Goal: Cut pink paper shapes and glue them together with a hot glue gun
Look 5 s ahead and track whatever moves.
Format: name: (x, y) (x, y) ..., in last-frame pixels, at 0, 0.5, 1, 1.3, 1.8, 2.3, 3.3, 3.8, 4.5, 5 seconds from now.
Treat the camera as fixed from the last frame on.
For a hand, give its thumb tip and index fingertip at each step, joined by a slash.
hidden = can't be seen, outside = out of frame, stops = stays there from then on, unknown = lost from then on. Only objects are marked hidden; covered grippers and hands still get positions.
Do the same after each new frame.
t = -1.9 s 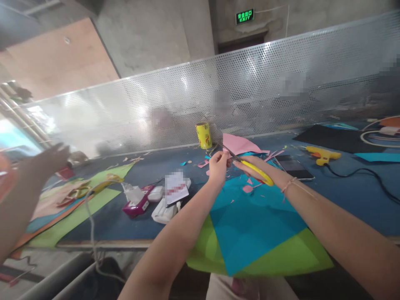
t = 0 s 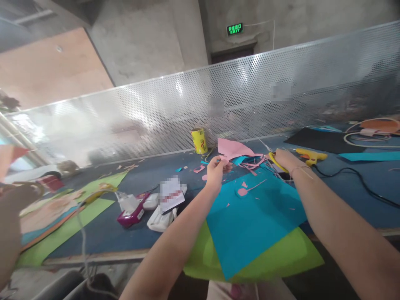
yellow and red handled scissors: (274, 159) (249, 161) (242, 164) (245, 163) (242, 166) (239, 172) (238, 171) (238, 171) (242, 170) (247, 167)
small pink paper piece: (223, 158) (224, 160) (230, 162) (231, 162) (219, 157) (217, 155) (217, 155) (217, 154) (219, 155) (221, 156)
left hand: (229, 160)/(226, 160) (227, 159)/(226, 162) (231, 160)/(229, 162) (236, 163)/(234, 165) (220, 155)/(221, 161) (219, 155)/(219, 158) (219, 155)/(219, 160) (221, 155)/(219, 160) (222, 155)/(221, 159) (225, 157)/(222, 160)
right hand: (267, 156)/(274, 159) (239, 156)/(242, 159) (230, 164)/(234, 163) (234, 161)/(235, 162) (230, 165)/(235, 169) (226, 171)/(228, 173) (225, 169)/(231, 175) (225, 169)/(229, 176) (227, 169)/(237, 174) (234, 169)/(245, 172)

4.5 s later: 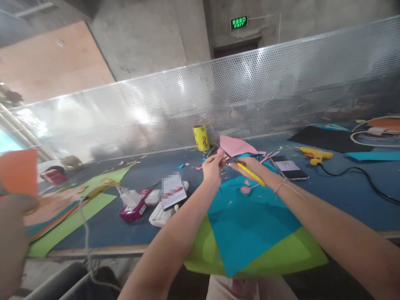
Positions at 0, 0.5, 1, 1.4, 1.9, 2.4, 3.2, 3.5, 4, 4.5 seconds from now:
yellow and red handled scissors: (244, 167) (249, 165) (250, 164) (250, 164) (252, 164) stops
small pink paper piece: (221, 152) (223, 153) (225, 153) (225, 153) (226, 154) stops
right hand: (229, 166)/(239, 172) (237, 166)/(248, 169) (237, 166)/(244, 170) (237, 166)/(246, 170) (240, 167)/(249, 169) (241, 168)/(251, 170) (244, 170)/(253, 171) (242, 168)/(248, 170) stops

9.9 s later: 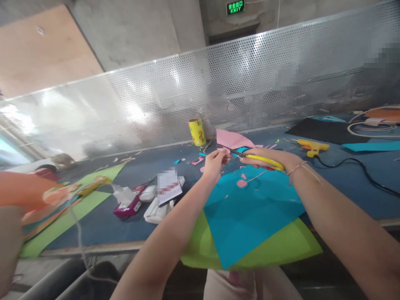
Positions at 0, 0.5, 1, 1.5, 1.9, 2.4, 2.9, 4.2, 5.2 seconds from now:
yellow and red handled scissors: (254, 157) (254, 157) (286, 145) (253, 154) (250, 159) (249, 159) (249, 158) (250, 159) (275, 154)
right hand: (241, 162)/(248, 164) (242, 162)/(248, 165) (275, 143)/(281, 149) (243, 158)/(247, 163) (237, 166)/(246, 167) (237, 165)/(245, 164) (238, 163)/(247, 163) (238, 163)/(244, 164) (270, 151)/(273, 153)

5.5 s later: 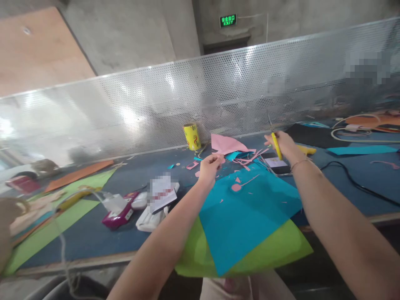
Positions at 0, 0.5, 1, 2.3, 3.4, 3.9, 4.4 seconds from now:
yellow and red handled scissors: (275, 142) (238, 155) (233, 163) stops
left hand: (224, 156)/(223, 159) (222, 157)/(222, 155) (218, 155)/(217, 155) (213, 152)/(214, 153) stops
right hand: (264, 137)/(266, 141) (227, 153)/(230, 157) (221, 164)/(223, 164) (218, 166)/(225, 170) (220, 167)/(227, 171) (219, 165)/(230, 171) (221, 163)/(233, 173)

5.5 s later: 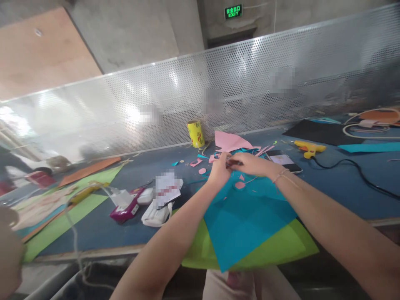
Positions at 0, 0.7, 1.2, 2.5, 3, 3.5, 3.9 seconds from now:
yellow hot glue gun with black cord: (310, 148) (310, 148) (310, 148) (310, 148) (307, 147) (314, 133) (271, 123)
small pink paper piece: (229, 157) (243, 151) (241, 151) hidden hidden hidden hidden
round pink paper cutout: (239, 185) (235, 176) (232, 170) (227, 165) (230, 177) (230, 178) (231, 181)
left hand: (232, 170)/(233, 159) (246, 186)/(235, 180) (236, 167)/(228, 165) (229, 162)/(230, 163) (233, 175)/(233, 170) (233, 177)/(235, 173) (234, 179)/(238, 177)
right hand: (233, 166)/(228, 164) (245, 155)/(241, 155) (240, 158)/(238, 156) (246, 145)/(247, 146) (298, 151)/(313, 155) (311, 142)/(311, 142) (274, 141)/(265, 134)

